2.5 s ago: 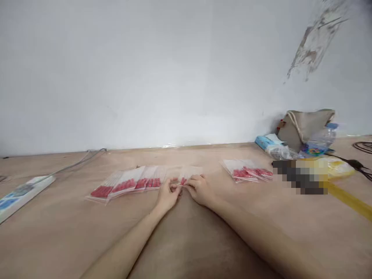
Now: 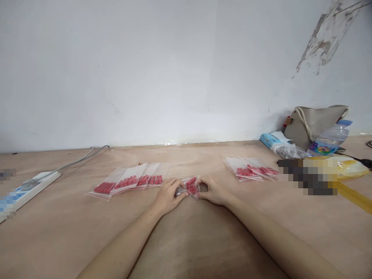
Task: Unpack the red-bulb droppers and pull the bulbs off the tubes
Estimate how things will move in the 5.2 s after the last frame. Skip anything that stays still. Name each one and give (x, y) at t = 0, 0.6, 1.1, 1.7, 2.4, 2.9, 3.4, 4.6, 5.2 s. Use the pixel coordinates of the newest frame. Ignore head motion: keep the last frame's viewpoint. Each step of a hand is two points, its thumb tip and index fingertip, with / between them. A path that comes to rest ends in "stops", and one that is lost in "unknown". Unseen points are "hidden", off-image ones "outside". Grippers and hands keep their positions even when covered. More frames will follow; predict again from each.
bunch of red-bulb droppers: hidden hidden (202, 191) (220, 167) (214, 178) (209, 175) (211, 178) hidden (209, 175)
bunch of red-bulb droppers: hidden hidden (187, 186) (182, 183) (182, 184) (182, 184) (182, 184) (184, 192) (185, 193)
left hand: (187, 192)/(184, 189) (187, 195)/(184, 188) (186, 194)/(183, 188) (179, 190)/(179, 187) (178, 191)/(180, 185) (178, 191)/(180, 186) (178, 191)/(180, 186) (181, 200)/(187, 188) (182, 201)/(186, 188)
right hand: (196, 196)/(196, 188) (197, 194)/(196, 190) (204, 199)/(201, 188) (221, 169)/(223, 167) (210, 184)/(212, 185) (209, 178)/(207, 176) (211, 180)/(208, 182) (193, 196)/(192, 185) (193, 197)/(190, 187)

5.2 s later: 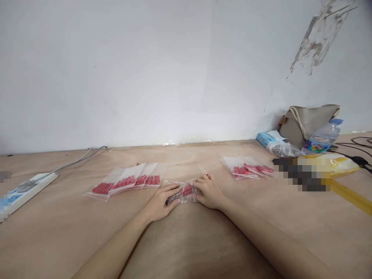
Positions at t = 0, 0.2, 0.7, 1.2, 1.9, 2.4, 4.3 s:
clear zip bag of droppers: (182, 193) (182, 192) (185, 189) (173, 186) (172, 186) (140, 166) (140, 166)
bunch of red-bulb droppers: (183, 192) (184, 194) (197, 188) (216, 163) (214, 171) (214, 174) (216, 173)
left hand: (180, 200)/(184, 188) (180, 200)/(183, 187) (179, 200)/(181, 183) (182, 200)/(180, 183) (183, 199)/(185, 185) (216, 188)/(201, 164) (132, 168)/(127, 165)
right hand: (191, 196)/(188, 187) (191, 198)/(192, 190) (201, 191)/(198, 188) (222, 164)/(223, 161) (214, 173)/(214, 173) (218, 168)/(217, 170) (203, 190)/(202, 192)

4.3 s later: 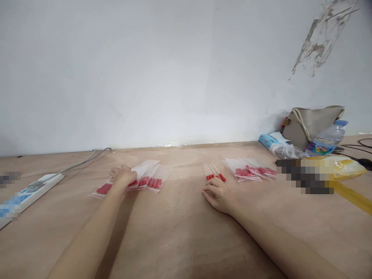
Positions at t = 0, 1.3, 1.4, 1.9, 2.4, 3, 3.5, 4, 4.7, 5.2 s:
clear zip bag of droppers: (126, 180) (179, 184) (180, 184) (180, 182) (182, 187) (182, 203) (180, 202) stops
bunch of red-bulb droppers: hidden hidden hidden hidden hidden hidden hidden hidden (204, 183) (203, 172)
left hand: (135, 169)/(131, 166) (182, 195)/(182, 197) (185, 195)/(183, 197) (185, 193)/(186, 195) (177, 187)/(179, 189) (180, 212)/(184, 193) (179, 208)/(182, 190) (179, 208)/(181, 190) stops
right hand: (205, 192)/(204, 194) (197, 197)/(191, 196) (195, 196)/(189, 195) (190, 192)/(188, 195) (189, 199)/(187, 202) (197, 196)/(192, 197) (192, 198)/(187, 197) (191, 199)/(189, 199) (208, 179)/(208, 175) (205, 176)/(199, 173)

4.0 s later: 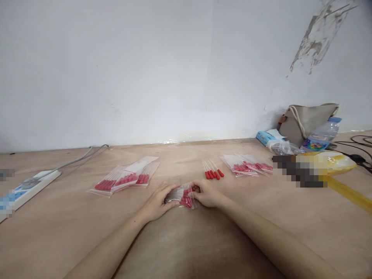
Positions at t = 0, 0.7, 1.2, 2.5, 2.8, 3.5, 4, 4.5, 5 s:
bunch of red-bulb droppers: hidden (202, 178) (201, 168) (200, 172) stops
bunch of red-bulb droppers: hidden hidden hidden hidden hidden (188, 196) (214, 159) (211, 169) (212, 170)
right hand: (190, 194)/(188, 194) (207, 175)/(207, 171) (204, 171)/(198, 168) (194, 198)/(190, 194) (194, 201)/(186, 198) (194, 199)/(189, 199) (222, 161)/(218, 161) (211, 172)/(208, 171) (195, 198)/(195, 196)

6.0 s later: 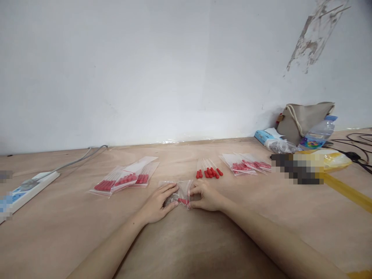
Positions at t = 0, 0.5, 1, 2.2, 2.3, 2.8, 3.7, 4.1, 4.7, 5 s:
clear zip bag of droppers: (177, 194) (174, 188) (172, 186) (136, 166) stops
clear zip bag of droppers: (124, 177) (124, 177) (124, 177) (123, 179) (122, 179) (155, 189) (173, 185) stops
red-bulb dropper: (180, 201) (208, 174) (217, 167) stops
right hand: (189, 207)/(186, 201) (216, 172)/(215, 171) (220, 172)/(217, 168) (219, 179)/(214, 176) (218, 179)/(214, 177) (218, 179)/(213, 177) (190, 192)/(184, 193) (189, 192)/(189, 192) (186, 193)/(184, 194) (185, 192)/(184, 194)

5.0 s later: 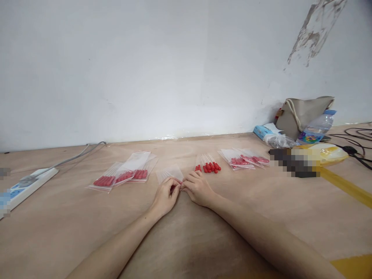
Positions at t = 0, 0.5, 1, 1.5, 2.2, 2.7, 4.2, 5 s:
clear zip bag of droppers: (171, 180) (173, 181) (175, 197) (177, 196) (176, 193) (177, 193) stops
bunch of red-bulb droppers: hidden hidden hidden hidden (181, 196) (189, 194) (200, 166) (195, 165)
left hand: (179, 186)/(181, 190) (174, 182)/(175, 185) (183, 202)/(186, 188) (178, 206)/(182, 185) (178, 201)/(180, 185) stops
right hand: (183, 187)/(183, 189) (184, 195)/(182, 193) (190, 189)/(183, 185) (190, 206)/(185, 185) (187, 202)/(186, 193) (191, 199)/(191, 193) (200, 167)/(197, 167) (194, 167)/(195, 168)

